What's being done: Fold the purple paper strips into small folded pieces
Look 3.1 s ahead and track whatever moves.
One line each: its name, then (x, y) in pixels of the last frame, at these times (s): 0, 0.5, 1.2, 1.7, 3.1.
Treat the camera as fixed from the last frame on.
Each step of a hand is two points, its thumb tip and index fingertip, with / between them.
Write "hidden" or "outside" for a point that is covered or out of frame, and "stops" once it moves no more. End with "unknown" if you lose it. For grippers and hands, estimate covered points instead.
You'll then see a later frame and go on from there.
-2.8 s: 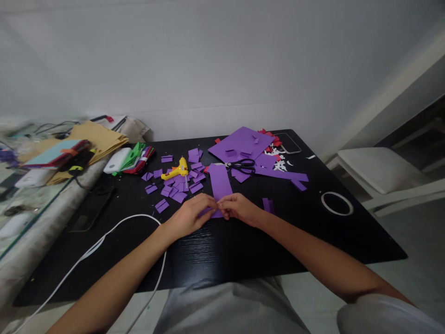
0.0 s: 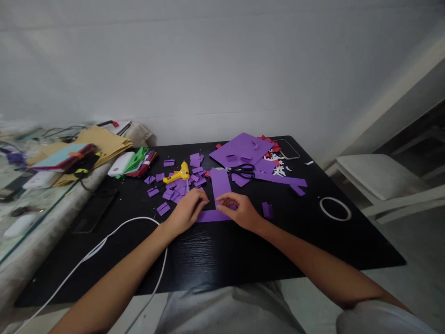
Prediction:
long purple paper strip: (214, 216) (213, 214) (221, 209) (212, 233) (212, 210)
left hand: (206, 202)/(207, 203) (198, 195)/(204, 193) (198, 189)/(196, 187) (212, 202)/(208, 205) (217, 215)/(212, 210)
right hand: (216, 208)/(215, 202) (216, 221)/(208, 209) (220, 204)/(218, 199) (218, 203)/(218, 203) (216, 208)/(218, 207)

